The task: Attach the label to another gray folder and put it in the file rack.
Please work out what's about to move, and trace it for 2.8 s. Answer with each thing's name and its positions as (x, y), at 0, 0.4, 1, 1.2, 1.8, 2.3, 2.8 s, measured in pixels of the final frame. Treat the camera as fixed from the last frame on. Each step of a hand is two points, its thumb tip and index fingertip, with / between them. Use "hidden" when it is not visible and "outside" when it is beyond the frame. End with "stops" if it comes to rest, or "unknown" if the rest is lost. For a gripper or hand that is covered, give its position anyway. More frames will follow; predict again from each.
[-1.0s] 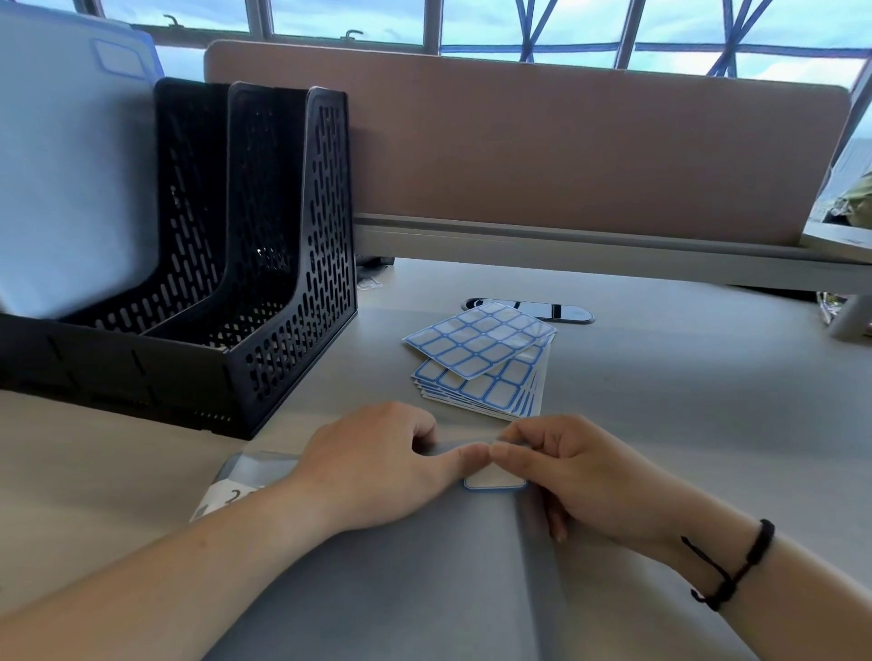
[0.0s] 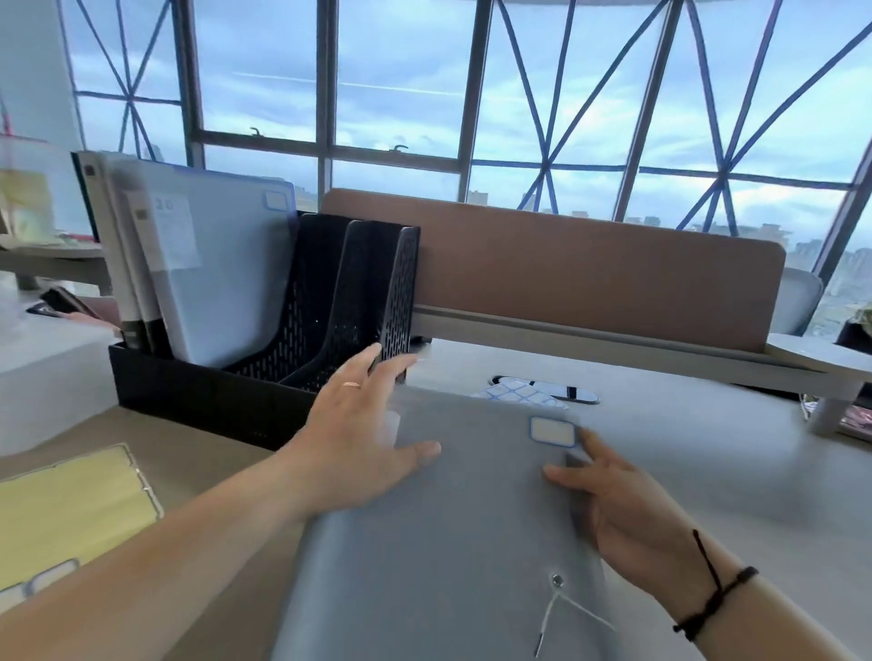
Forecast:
gray translucent folder: (450, 552) (354, 470) (134, 206) (76, 134) (179, 174) (229, 251) (207, 256)
left hand: (447, 441)/(420, 352) (248, 464)/(278, 436) (64, 217)/(54, 175) (35, 156)/(16, 114) (148, 187)/(115, 145) (212, 280)/(184, 237) (194, 291)/(116, 188)
right hand: (543, 476)/(532, 427) (452, 371)/(481, 312) (144, 310)/(191, 245) (91, 306)/(136, 223) (167, 309)/(187, 216) (196, 349)/(226, 269) (206, 365)/(223, 293)

